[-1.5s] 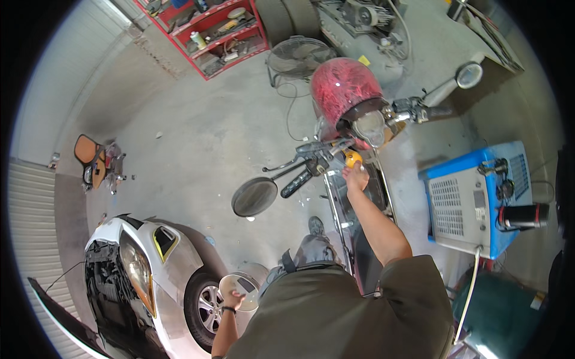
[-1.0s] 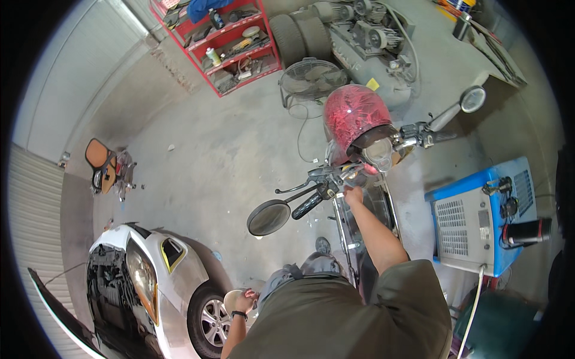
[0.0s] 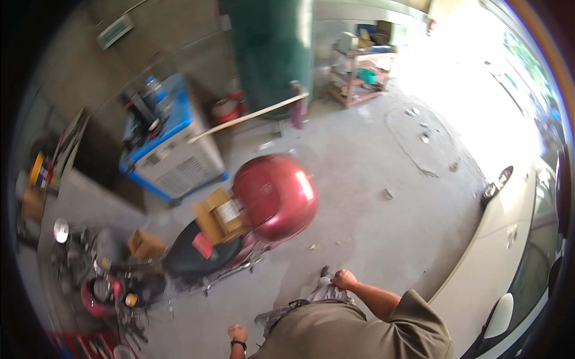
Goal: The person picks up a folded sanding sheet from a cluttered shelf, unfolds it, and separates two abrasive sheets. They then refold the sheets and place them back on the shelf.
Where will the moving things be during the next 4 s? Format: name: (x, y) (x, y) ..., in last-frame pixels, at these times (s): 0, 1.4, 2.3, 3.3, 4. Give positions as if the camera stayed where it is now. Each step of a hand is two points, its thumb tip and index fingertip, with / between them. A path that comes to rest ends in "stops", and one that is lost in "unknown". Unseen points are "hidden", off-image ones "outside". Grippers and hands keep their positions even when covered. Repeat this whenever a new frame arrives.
left hand: (242, 328)/(241, 331) (353, 149)/(349, 151) (381, 40)/(379, 41) (384, 30)/(383, 30) (393, 29)/(391, 26)
right hand: (331, 280)/(335, 279) (424, 125)/(425, 129) (412, 74)/(411, 75) (402, 53)/(399, 54) (395, 33)/(393, 34)

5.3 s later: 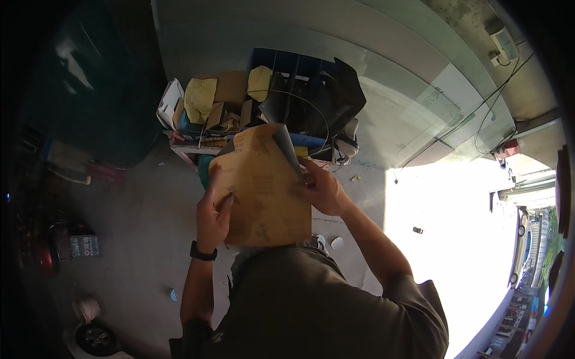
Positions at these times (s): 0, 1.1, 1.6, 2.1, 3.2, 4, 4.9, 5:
sandpaper sheet with tan back: (265, 188) (340, 76) (326, 83) (325, 83) (366, 93) (344, 84) (124, 285) (123, 292)
left hand: (230, 197)/(219, 166) (324, 115)/(336, 108) (314, 120)/(326, 112) (311, 127)/(323, 116) (327, 95)/(329, 88) (294, 97)/(279, 75) (135, 265)/(113, 258) (128, 274)/(112, 265)
right hand: (298, 190)/(300, 160) (355, 116)/(366, 93) (336, 137)/(339, 110) (314, 123)/(325, 109) (328, 108)/(336, 98) (308, 136)/(309, 110) (164, 229)/(161, 201) (156, 238)/(152, 212)

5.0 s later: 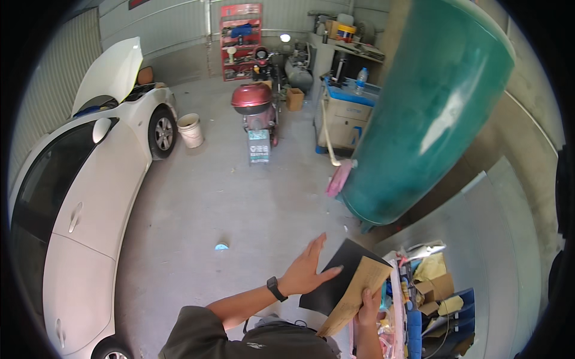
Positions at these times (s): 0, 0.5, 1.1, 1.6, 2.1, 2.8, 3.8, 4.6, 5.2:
sandpaper sheet with tan back: (350, 283) (290, 233) (253, 184) (196, 148) (175, 128) hidden (173, 92) (178, 91) (178, 92)
left hand: (343, 272)/(338, 246) (283, 228)/(278, 224) (244, 178)/(233, 169) (187, 138)/(182, 131) (166, 122)/(162, 117) (141, 115)/(136, 116) (170, 86)/(171, 84) (175, 84)/(175, 86) (176, 84)/(174, 88)
right hand: (368, 290)/(375, 276) (300, 221)/(301, 216) (256, 172)/(260, 170) (204, 140)/(209, 138) (177, 125)/(182, 123) (142, 120)/(146, 119) (181, 82)/(183, 85) (189, 81)/(189, 84) (191, 83)/(191, 87)

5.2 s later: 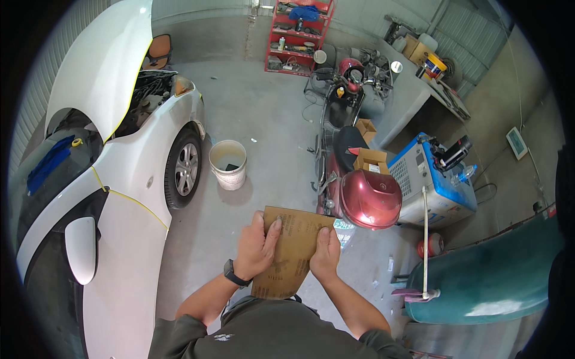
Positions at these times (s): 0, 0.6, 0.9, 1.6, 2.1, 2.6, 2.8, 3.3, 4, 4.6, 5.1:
sandpaper sheet with tan back: (289, 251) (278, 248) (274, 253) (274, 250) (262, 233) (258, 192) (265, 164) (286, 95) (264, 48) (240, 40) (225, 29)
left hand: (279, 222)/(268, 224) (267, 218)/(260, 198) (261, 219)/(255, 202) (260, 221)/(255, 202) (250, 207)/(245, 190) (243, 171)/(239, 157) (253, 146)/(250, 135) (270, 87)/(267, 79) (252, 45)/(247, 42) (237, 40)/(236, 38) (221, 30)/(221, 30)
right hand: (322, 228)/(313, 221) (316, 224)/(305, 220) (314, 222)/(303, 222) (316, 215)/(314, 234) (301, 197)/(297, 214) (282, 179)/(288, 195) (284, 156)/(287, 171) (297, 93)/(299, 103) (272, 50)/(272, 54) (243, 40)/(245, 41) (227, 29)/(230, 29)

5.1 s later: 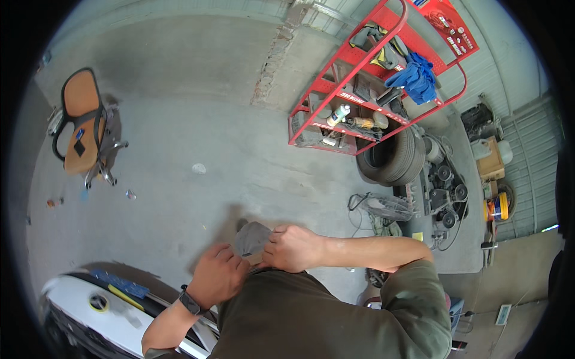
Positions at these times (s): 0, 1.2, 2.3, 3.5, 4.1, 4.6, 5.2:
sandpaper sheet with tan back: (252, 242) (214, 52) (204, 38) (233, 56) (240, 52) (242, 40) (243, 41)
left hand: (241, 272)/(240, 269) (200, 48)/(205, 48) (186, 33)/(189, 30) (235, 36)/(226, 36) (234, 31)/(238, 41) (234, 38)/(237, 40) (232, 41)/(237, 43)
right hand: (264, 268)/(277, 256) (210, 58)/(224, 62) (209, 44)/(224, 51) (266, 76)/(258, 93) (272, 72)/(257, 73) (241, 46)/(261, 52) (243, 42)/(250, 51)

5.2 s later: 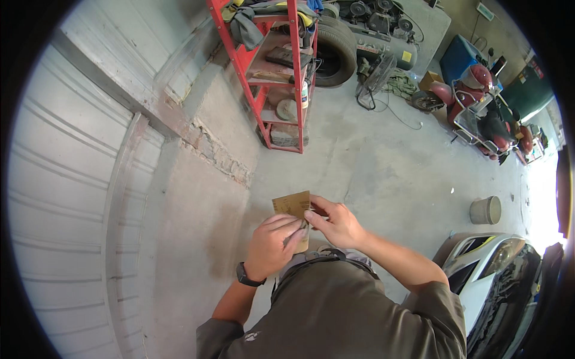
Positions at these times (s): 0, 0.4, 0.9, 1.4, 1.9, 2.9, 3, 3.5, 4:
sandpaper sheet with tan back: (293, 213) (325, 223) (339, 223) (345, 232) (348, 239) (349, 259) (349, 260) (344, 249) (349, 255)
left hand: (303, 232)/(303, 223) (338, 231)/(316, 188) (351, 227)/(334, 183) (334, 232)/(345, 204) (343, 238)/(348, 228) (350, 264)/(342, 263) (350, 266)/(343, 264) (333, 249)/(318, 252) (334, 256)/(318, 259)
right hand: (307, 214)/(305, 201) (335, 212)/(320, 197) (350, 215)/(335, 199) (357, 210)/(360, 204) (358, 235)/(364, 231) (356, 263)/(361, 259) (356, 264)/(362, 259) (366, 243)/(375, 233) (371, 246)/(377, 237)

